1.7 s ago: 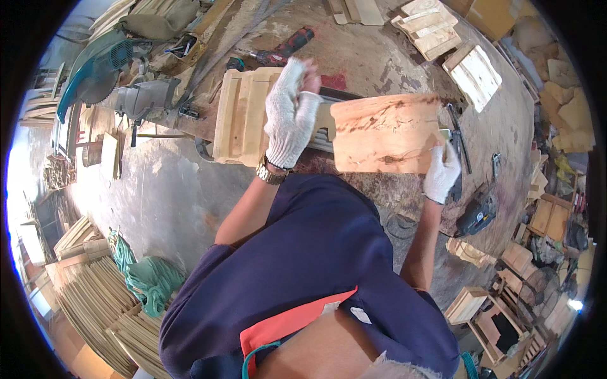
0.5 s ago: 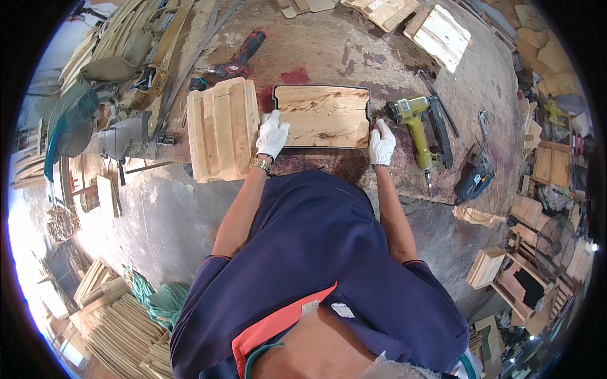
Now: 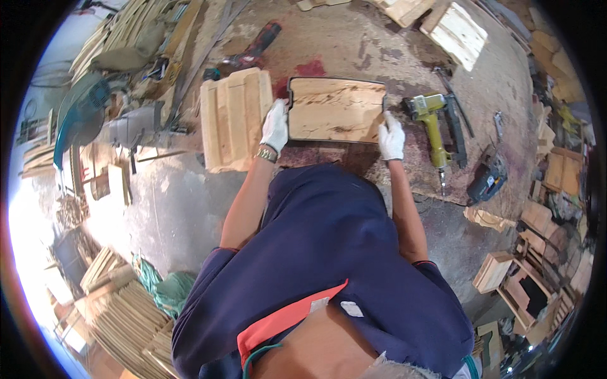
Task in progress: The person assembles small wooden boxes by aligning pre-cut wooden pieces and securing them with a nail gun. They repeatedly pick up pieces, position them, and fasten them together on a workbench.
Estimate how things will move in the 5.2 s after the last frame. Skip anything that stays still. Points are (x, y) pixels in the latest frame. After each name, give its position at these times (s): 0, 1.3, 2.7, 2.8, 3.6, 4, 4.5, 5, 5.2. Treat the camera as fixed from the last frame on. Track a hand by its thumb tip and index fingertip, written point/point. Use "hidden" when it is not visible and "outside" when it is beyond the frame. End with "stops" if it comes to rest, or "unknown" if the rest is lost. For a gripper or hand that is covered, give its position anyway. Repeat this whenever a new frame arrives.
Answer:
wooden panel with dark knotty streaks: (337, 110) (336, 109) (345, 106) (348, 103) (328, 65) (283, 73) (249, 120) stops
left hand: (281, 102)/(290, 104) (279, 98)/(289, 97) (292, 93)/(309, 91) (295, 94)/(313, 91) (313, 143)/(277, 100) (287, 162)/(270, 128) (225, 160)/(215, 151) (230, 146)/(218, 130) (228, 147)/(212, 129)
right hand: (382, 125)/(385, 112) (389, 129)/(387, 114) (340, 140)/(352, 108) (343, 137)/(354, 109) (354, 78)/(361, 73) (323, 86)/(338, 63) (273, 102)/(281, 104) (272, 111)/(285, 97) (271, 114)/(284, 99)

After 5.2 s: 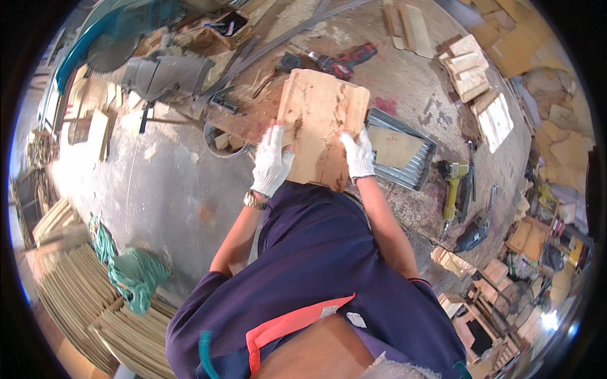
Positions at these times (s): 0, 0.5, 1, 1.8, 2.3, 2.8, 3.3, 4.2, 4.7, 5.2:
plain pale wooden panel with battens: (467, 66) (467, 66) (467, 66) (457, 132) (435, 165) (447, 189) (410, 160) (399, 150) stops
left hand: (289, 148)/(280, 122) (325, 145)/(321, 117) (374, 146)/(375, 121) (419, 145)/(446, 125) (401, 147)/(399, 148) (452, 162)/(464, 137) (364, 150)/(358, 136) (357, 152)/(351, 138) (360, 148)/(353, 130) (351, 137)/(353, 132)
right hand: (342, 132)/(353, 121) (364, 137)/(371, 132) (455, 104)/(451, 105) (457, 157)/(451, 159) (450, 183)/(461, 180) (464, 183)/(470, 177) (439, 181)/(433, 180) (419, 174)/(414, 174) (416, 176)/(418, 176) (415, 180)/(420, 170)

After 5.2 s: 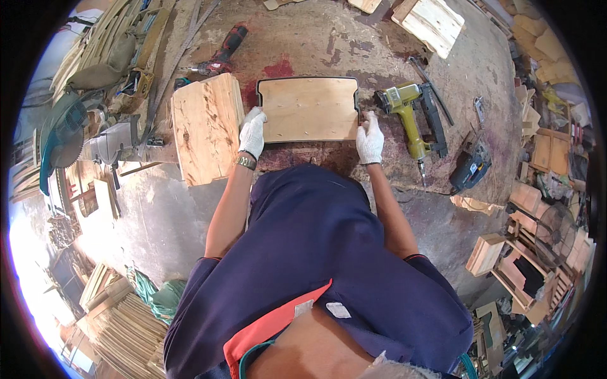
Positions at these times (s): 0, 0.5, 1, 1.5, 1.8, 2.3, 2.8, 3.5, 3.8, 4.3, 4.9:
plain pale wooden panel with battens: (308, 110) (309, 107) (308, 108) (307, 107) (307, 107) (307, 107) (306, 107) (324, 81) (308, 83) (256, 124) (198, 153)
left hand: (262, 117)/(266, 110) (242, 105)/(259, 104) (251, 108)/(264, 106) (248, 104)/(259, 102) (245, 105)/(257, 103) (252, 107)/(262, 104) (253, 102)/(260, 102) (269, 99)/(282, 92) (255, 115)/(243, 106) (227, 150)/(215, 146) (178, 168)/(170, 138)
right hand: (360, 127)/(364, 114) (352, 122)/(359, 106) (368, 128)/(366, 112) (361, 122)/(359, 108) (353, 123)/(354, 110) (362, 121)/(362, 106) (362, 125)/(363, 112) (332, 116)/(338, 98) (333, 93)/(340, 78) (264, 120)/(280, 95) (206, 141)/(175, 99)

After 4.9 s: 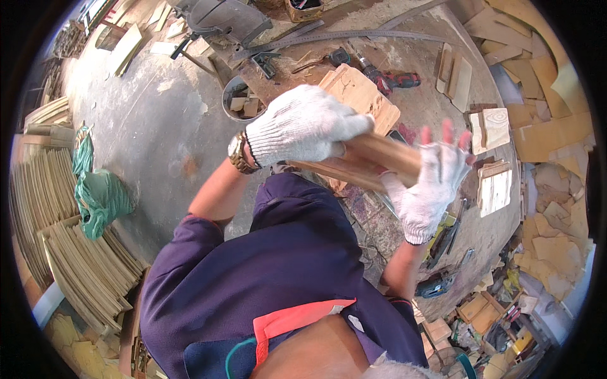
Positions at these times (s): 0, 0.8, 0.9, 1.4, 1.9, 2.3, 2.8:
plain pale wooden panel with battens: (365, 159) (350, 126) (344, 127) (338, 125) (331, 120) (328, 116) (326, 120)
left hand: (335, 148)/(361, 121) (323, 126)/(318, 104) (322, 127)/(314, 102) (317, 120)/(311, 99) (305, 116)/(302, 94) (295, 111)/(290, 90) (292, 102)/(290, 79)
right hand: (389, 166)/(428, 131) (359, 157)/(368, 156) (355, 156)/(363, 156) (353, 153)/(360, 156) (351, 154)/(355, 160) (342, 151)/(347, 151) (456, 176)/(452, 174)

